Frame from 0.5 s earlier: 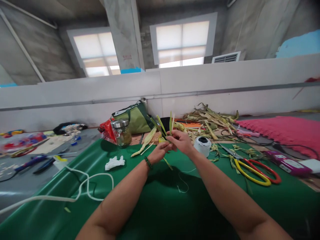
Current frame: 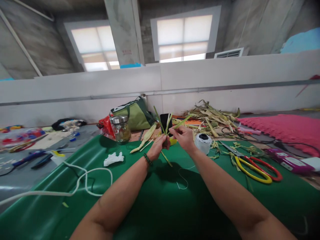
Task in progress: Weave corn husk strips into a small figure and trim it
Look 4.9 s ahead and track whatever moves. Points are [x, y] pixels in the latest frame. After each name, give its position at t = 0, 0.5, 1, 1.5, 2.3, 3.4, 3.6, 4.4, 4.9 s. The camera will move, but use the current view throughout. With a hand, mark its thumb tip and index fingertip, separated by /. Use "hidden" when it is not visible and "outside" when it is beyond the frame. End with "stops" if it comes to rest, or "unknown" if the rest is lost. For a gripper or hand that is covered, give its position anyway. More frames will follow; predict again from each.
woven corn husk strips: [166, 134] [163, 135] [166, 137] [165, 137] [169, 139] [160, 136] [160, 134] [166, 137] [166, 135]
left hand: [169, 134]/[169, 142] [165, 133]/[163, 140] [167, 134]/[168, 143] [172, 139]/[170, 141] [172, 138]/[173, 146] [163, 132]/[163, 136] [165, 133]/[165, 136] [171, 138]/[171, 140] [169, 134]/[169, 138]
right hand: [168, 129]/[169, 132] [170, 139]/[166, 143] [169, 135]/[165, 136] [167, 136]/[163, 133] [166, 132]/[171, 134] [165, 145]/[165, 149] [168, 143]/[164, 144] [167, 134]/[167, 135] [169, 130]/[172, 136]

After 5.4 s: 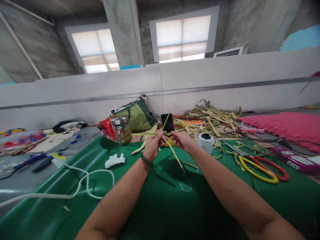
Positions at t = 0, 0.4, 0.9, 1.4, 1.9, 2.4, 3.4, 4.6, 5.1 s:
left hand: [165, 130]/[166, 133] [165, 132]/[166, 134] [165, 134]/[167, 134] [168, 137]/[167, 136] [176, 147]/[173, 147] [172, 144]/[173, 141] [173, 140]/[174, 144] [170, 139]/[171, 143] [172, 138]/[169, 147]
right hand: [169, 131]/[172, 138] [170, 136]/[167, 133] [170, 135]/[169, 137] [170, 134]/[171, 134] [169, 137]/[162, 136] [168, 136]/[171, 139] [166, 135]/[171, 140] [176, 129]/[174, 131] [170, 134]/[171, 137]

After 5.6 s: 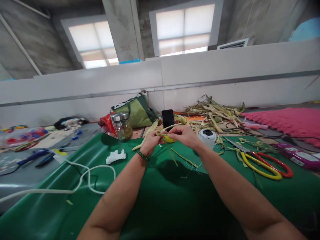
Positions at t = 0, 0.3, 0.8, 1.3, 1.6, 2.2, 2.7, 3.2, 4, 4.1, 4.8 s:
woven corn husk strips: [162, 133] [164, 133] [163, 133] [167, 134] [169, 135] [166, 132] [168, 135] [166, 133] [167, 131] [167, 131] [170, 134]
left hand: [167, 134]/[167, 136] [172, 136]/[172, 135] [166, 130]/[167, 130] [172, 135]/[172, 138] [175, 138]/[175, 142] [170, 134]/[171, 137] [173, 139]/[174, 142] [171, 136]/[169, 140] [171, 131]/[167, 141] [171, 131]/[167, 140] [172, 136]/[169, 144]
right hand: [167, 135]/[168, 136] [170, 134]/[169, 135] [170, 137]/[163, 134] [168, 132]/[169, 134] [169, 133]/[175, 136] [180, 133]/[181, 131] [169, 129]/[170, 131] [169, 132]/[168, 134] [171, 127]/[173, 134] [173, 127]/[177, 137] [180, 124]/[179, 124]

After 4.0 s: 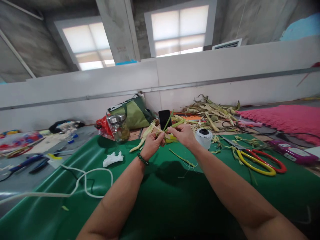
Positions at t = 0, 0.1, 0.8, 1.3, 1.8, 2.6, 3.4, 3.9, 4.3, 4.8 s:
left hand: [167, 131]/[164, 141] [167, 131]/[164, 141] [169, 136]/[166, 144] [170, 139]/[167, 146] [164, 138]/[163, 144] [168, 142]/[165, 149] [169, 134]/[169, 139] [170, 133]/[172, 139] [164, 128]/[164, 134] [160, 127]/[155, 134]
right hand: [168, 128]/[170, 135] [170, 127]/[174, 137] [176, 124]/[176, 124] [167, 129]/[164, 130] [169, 136]/[173, 140] [164, 137]/[163, 139] [168, 126]/[176, 135] [169, 123]/[172, 133] [168, 135]/[174, 139] [175, 133]/[179, 138]

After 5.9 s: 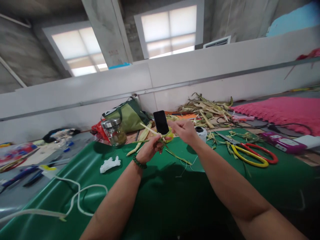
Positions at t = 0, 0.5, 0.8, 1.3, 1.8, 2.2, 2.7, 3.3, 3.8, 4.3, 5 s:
woven corn husk strips: [161, 136] [162, 136] [158, 137] [163, 139] [163, 133] [161, 135] [160, 137] [159, 135] [164, 137] [164, 139] [166, 143]
left hand: [163, 133]/[167, 142] [162, 134]/[166, 142] [168, 141]/[161, 151] [175, 143]/[170, 155] [158, 130]/[154, 133] [163, 135]/[163, 132] [167, 139]/[164, 138] [165, 136]/[161, 140] [170, 141]/[167, 145] [169, 140]/[168, 143] [172, 144]/[170, 149]
right hand: [166, 122]/[175, 135] [161, 126]/[169, 134] [158, 137]/[161, 139] [159, 133]/[160, 137] [164, 133]/[166, 136] [161, 137]/[161, 139] [163, 138]/[163, 140] [163, 137]/[163, 139] [164, 128]/[168, 133] [162, 131]/[169, 135] [162, 128]/[168, 135]

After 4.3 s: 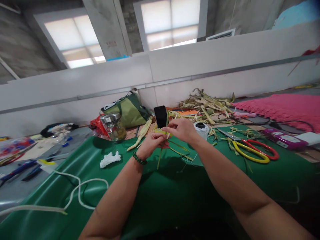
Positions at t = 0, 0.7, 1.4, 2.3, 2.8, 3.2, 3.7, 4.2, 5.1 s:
woven corn husk strips: [165, 135] [167, 139] [164, 139] [156, 130] [155, 131] [162, 135] [163, 136] [164, 127] [161, 130]
left hand: [170, 135]/[169, 139] [173, 140]/[171, 145] [170, 141]/[168, 143] [157, 124]/[158, 126] [158, 127]/[156, 128] [169, 135]/[167, 135] [169, 139]/[166, 140] [160, 127]/[159, 124] [164, 129]/[163, 129]
right hand: [163, 127]/[170, 130] [163, 123]/[169, 130] [167, 135]/[167, 137] [157, 139]/[161, 146] [155, 138]/[161, 147] [163, 129]/[163, 133] [160, 132]/[164, 134] [164, 118]/[168, 122] [161, 122]/[166, 127]

